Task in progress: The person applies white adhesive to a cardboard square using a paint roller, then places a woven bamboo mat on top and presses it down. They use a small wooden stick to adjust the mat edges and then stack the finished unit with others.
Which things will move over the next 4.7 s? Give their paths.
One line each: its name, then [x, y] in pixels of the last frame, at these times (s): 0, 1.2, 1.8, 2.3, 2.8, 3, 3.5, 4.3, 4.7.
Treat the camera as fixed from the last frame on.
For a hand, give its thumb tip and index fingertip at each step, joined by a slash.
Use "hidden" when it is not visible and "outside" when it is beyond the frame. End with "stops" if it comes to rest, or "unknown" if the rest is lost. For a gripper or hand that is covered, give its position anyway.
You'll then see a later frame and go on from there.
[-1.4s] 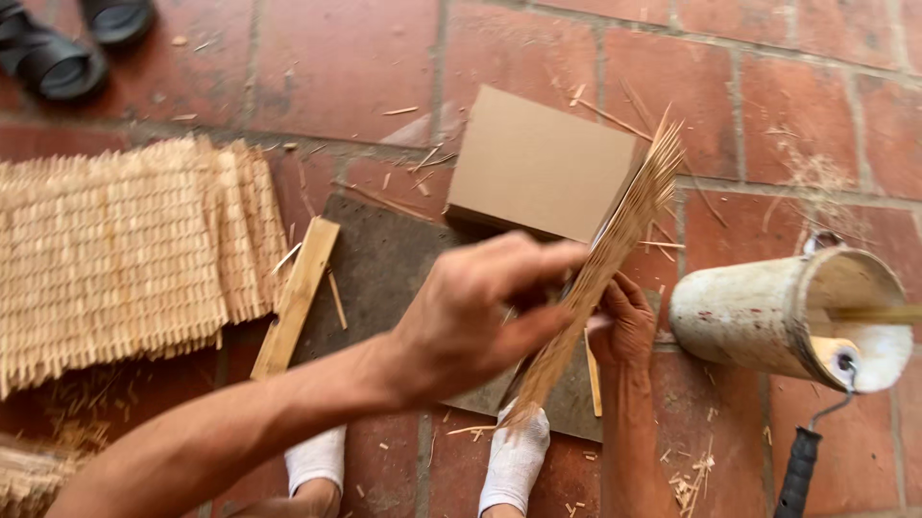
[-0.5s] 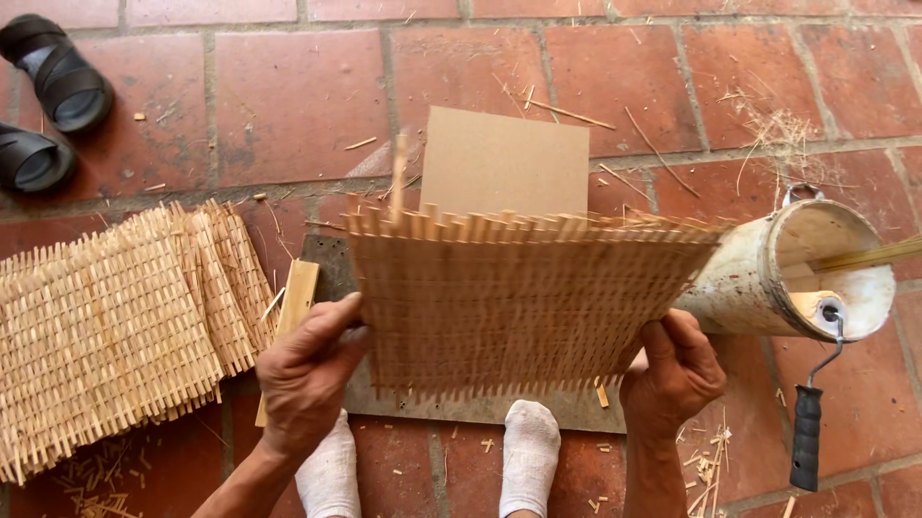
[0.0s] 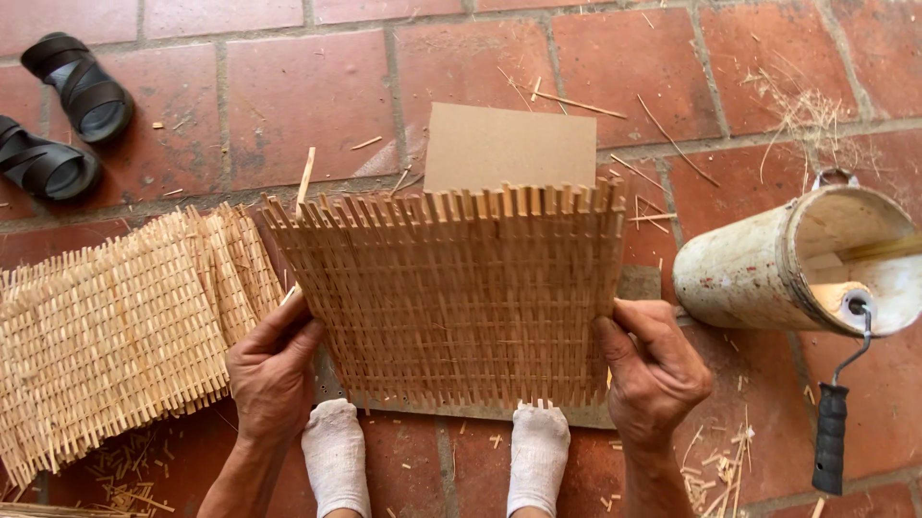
woven bamboo mat with cardboard backing: [458, 295] [445, 283] [217, 239] outside outside outside outside outside outside
left hand: [314, 323]/[306, 292] [325, 311]/[329, 287] [57, 371]/[16, 334] outside outside outside outside outside outside
right hand: [601, 323]/[616, 303] [538, 264]/[542, 251] [433, 161]/[434, 145] outside outside outside outside outside outside

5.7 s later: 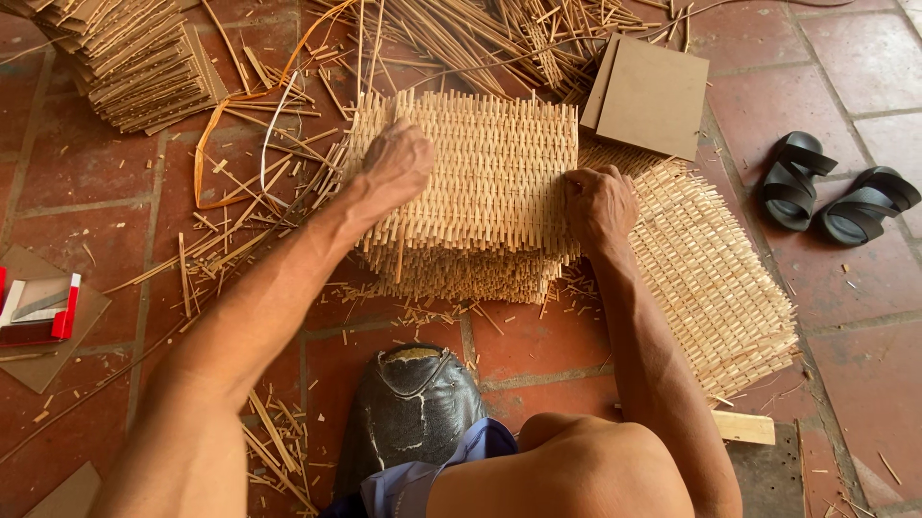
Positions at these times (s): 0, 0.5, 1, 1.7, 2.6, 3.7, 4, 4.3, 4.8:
woven bamboo mat with cardboard backing: [475, 173] [482, 176] [479, 180] [483, 180] [671, 460] stops
woven bamboo mat: [699, 273] [699, 273] [699, 273] [699, 273] [699, 273] [699, 273] [684, 301] [737, 341] outside
left hand: [417, 142]/[414, 158] [495, 191]/[449, 139] [474, 187]/[448, 149] [475, 181]/[477, 141] [574, 368]/[573, 339] [662, 275]/[639, 227] [645, 273]/[626, 225] [679, 257]/[681, 245] [756, 479]/[772, 465]
right hand: [571, 181]/[568, 176] [576, 187]/[567, 180] [492, 175]/[497, 138] [504, 159]/[498, 112] [820, 487]/[840, 464] unknown

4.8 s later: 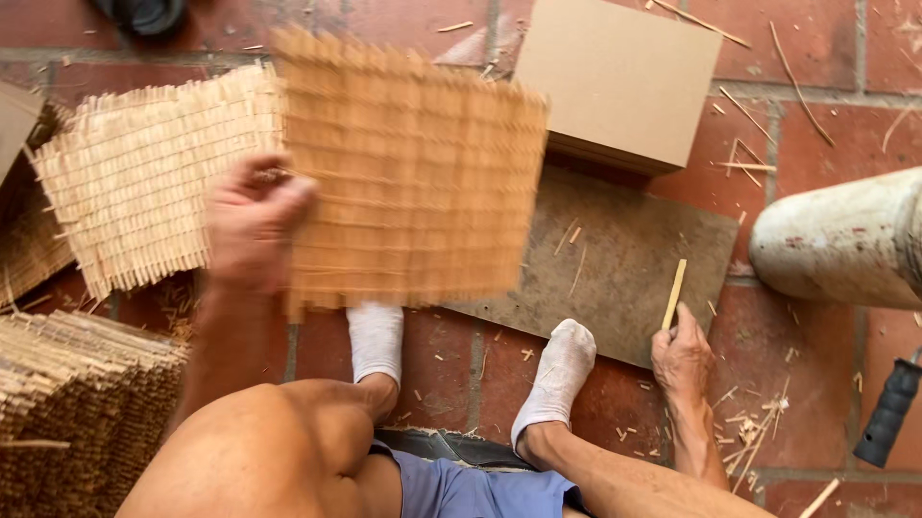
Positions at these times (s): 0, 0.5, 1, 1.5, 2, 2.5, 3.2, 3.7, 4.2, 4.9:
woven bamboo mat: [406, 176] [513, 245] [517, 253] stops
flat wooden block: [340, 193] [340, 193] [360, 200] [500, 255] [518, 255] stops
small flat wooden stick: [673, 296] [681, 314] [697, 343] [702, 345] [700, 341] [685, 287] [635, 233] [637, 216] [640, 222] [629, 219]
left hand: [308, 186]/[297, 164] [436, 224]/[439, 218] [359, 232]/[344, 216] [491, 261]/[491, 250] [515, 271]/[530, 243] [520, 283]/[533, 255] [531, 268]/[543, 246] [523, 265]/[540, 248] [515, 269]/[535, 251] [524, 268]/[534, 253]
right hand: [667, 332]/[677, 305] [665, 340]/[674, 328] [676, 326]/[669, 321] [676, 322]/[671, 316] [678, 323]/[674, 318] [668, 271]/[657, 268] [637, 213]/[626, 211] [628, 206]/[622, 203] [624, 214]/[618, 211] [613, 207]/[606, 208]

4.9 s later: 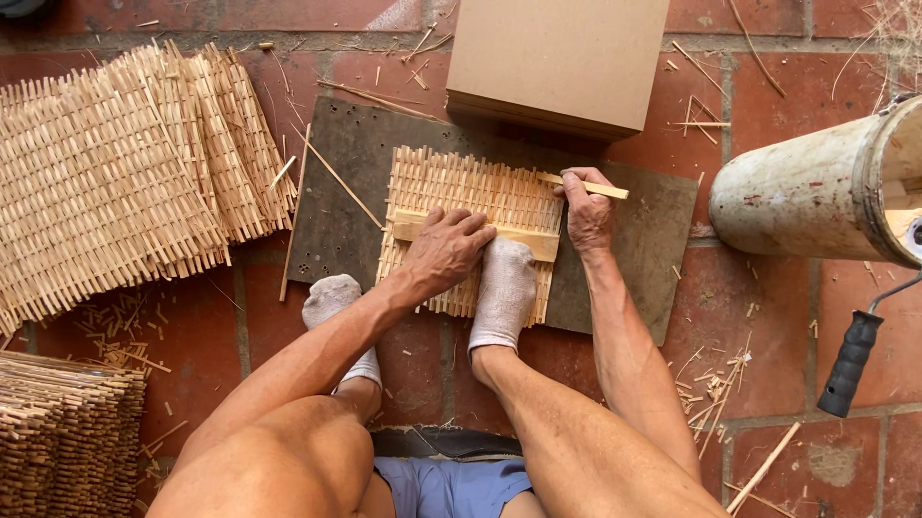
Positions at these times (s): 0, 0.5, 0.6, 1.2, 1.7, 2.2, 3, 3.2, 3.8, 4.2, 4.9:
small flat wooden stick: [582, 184] [580, 187] [581, 186] [558, 184] [542, 179] [529, 173] [502, 159] [501, 164] [492, 151] [478, 145] [467, 142]
left hand: [482, 244]/[491, 227] [482, 242]/[491, 229] [482, 240]/[492, 227] [487, 237]/[491, 219] [483, 243]/[502, 195] [484, 243]/[477, 191] [488, 242]/[469, 180] [484, 248]/[463, 187] [475, 242]/[455, 180] [469, 243]/[448, 182] [468, 240]/[440, 183]
right hand: [568, 172]/[561, 174] [564, 178]/[557, 178] [568, 176]/[560, 177] [542, 174]/[537, 174] [525, 170]/[519, 169] [514, 162]/[507, 159] [488, 149]/[481, 148] [481, 155]/[473, 153] [472, 140]/[466, 141] [459, 135]/[454, 142] [447, 134]/[444, 137]

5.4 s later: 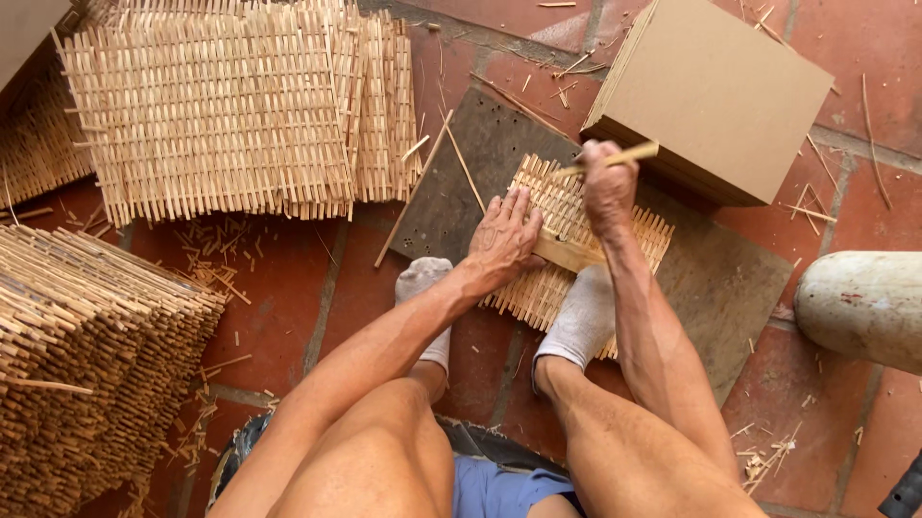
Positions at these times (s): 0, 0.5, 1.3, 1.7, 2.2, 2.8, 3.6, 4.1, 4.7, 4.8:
small flat wooden stick: [605, 160] [561, 148] [675, 224] [657, 237] [594, 204] [624, 208] [623, 216] [648, 233] [637, 238] [647, 233]
left hand: [541, 263]/[536, 205] [546, 263]/[534, 202] [538, 215]/[541, 188] [543, 201]/[543, 171] [539, 241]/[533, 175] [539, 241]/[535, 187] [551, 263]/[561, 201] [542, 274]/[566, 211] [545, 240]/[574, 216] [544, 237]/[574, 214]
right hand: [580, 145]/[572, 158] [553, 171]/[552, 171] [688, 199]/[655, 208] [631, 218]/[622, 220] [573, 183]/[568, 181] [600, 185]/[592, 188] [609, 196]/[600, 202] [629, 213]/[621, 216] [622, 220]/[611, 224] [632, 219]/[622, 222]

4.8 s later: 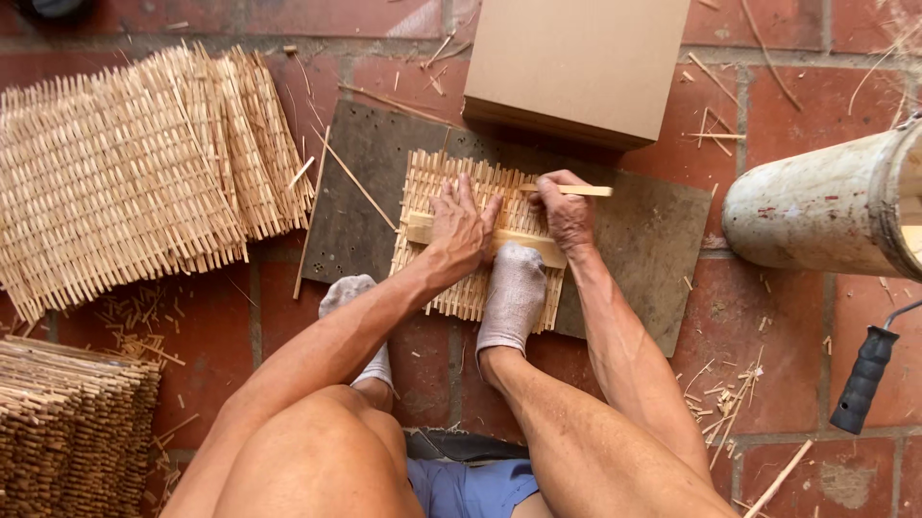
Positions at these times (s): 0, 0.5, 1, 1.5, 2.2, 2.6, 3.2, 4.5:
small flat wooden stick: [568, 189] [584, 196] [625, 207] [614, 207] [620, 206] [614, 203] [615, 200] hidden
left hand: [473, 218]/[497, 188] [492, 225]/[514, 197] [527, 214]/[515, 191] [529, 225]/[540, 204] [532, 227]/[539, 200] [532, 224]/[543, 202] [493, 240]/[508, 233] [486, 276]/[502, 250]
right hand: [549, 178]/[542, 183] [560, 185]/[552, 189] [601, 186]/[594, 190] [589, 191]/[583, 195] [595, 189]/[587, 192] [593, 189]/[586, 192] [588, 190]/[586, 187] [524, 227]/[526, 225]

